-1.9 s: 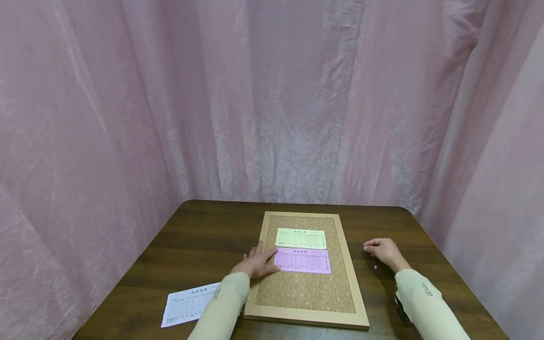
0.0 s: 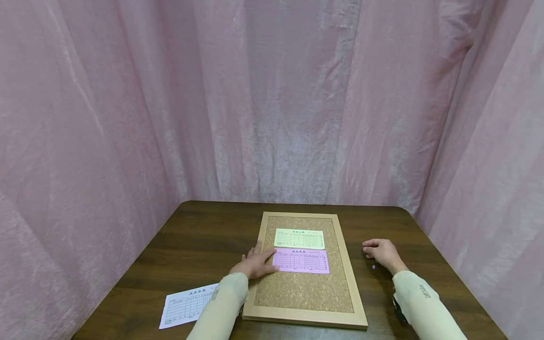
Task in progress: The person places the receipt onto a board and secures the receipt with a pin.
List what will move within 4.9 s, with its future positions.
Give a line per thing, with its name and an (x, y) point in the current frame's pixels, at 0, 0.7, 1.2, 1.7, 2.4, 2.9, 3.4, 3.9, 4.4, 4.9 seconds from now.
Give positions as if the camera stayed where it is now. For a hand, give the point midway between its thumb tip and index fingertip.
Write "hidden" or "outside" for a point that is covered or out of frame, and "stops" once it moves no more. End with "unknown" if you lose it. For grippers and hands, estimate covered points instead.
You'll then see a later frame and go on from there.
purple push pin: hidden hidden (363, 248) (362, 247) (348, 244) (341, 241) (334, 240) (327, 239) (321, 239) (315, 240)
right hand: (360, 248) (362, 246) (360, 247) (359, 246) (346, 241) (339, 240) (332, 240) (325, 240) (318, 239) (312, 240)

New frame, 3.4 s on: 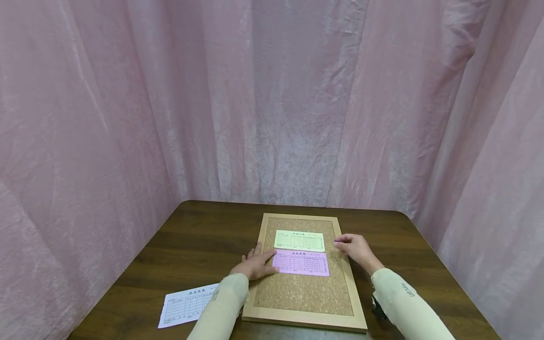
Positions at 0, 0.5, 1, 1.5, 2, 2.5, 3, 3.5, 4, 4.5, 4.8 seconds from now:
purple push pin: (334, 243) (327, 242) (321, 241) (315, 242) (309, 242) (304, 242) (300, 244) (302, 248) (300, 249) stops
right hand: (332, 243) (325, 242) (318, 241) (312, 242) (307, 242) (301, 242) (297, 243) (299, 248) (296, 248) stops

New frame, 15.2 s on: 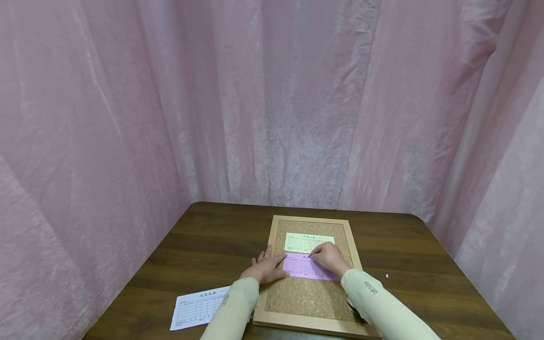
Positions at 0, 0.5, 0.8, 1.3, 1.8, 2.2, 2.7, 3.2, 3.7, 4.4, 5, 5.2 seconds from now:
right hand: (309, 257) (316, 260) (321, 264) (328, 268) (331, 267) (337, 263) (342, 262) (344, 266) stops

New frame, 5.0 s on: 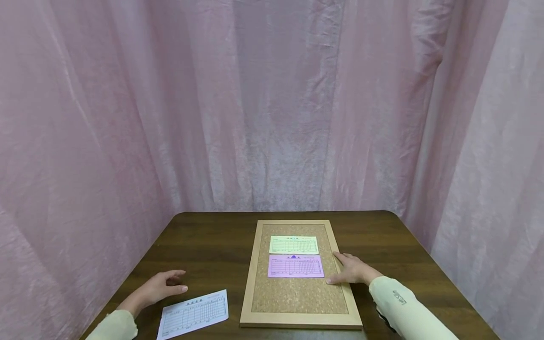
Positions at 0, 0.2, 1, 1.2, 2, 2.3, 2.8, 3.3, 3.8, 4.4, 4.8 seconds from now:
left hand: (185, 279) (181, 283) (168, 296) (166, 300) (165, 307) (166, 307) (167, 306) (167, 305) (164, 298) (166, 305) (166, 305)

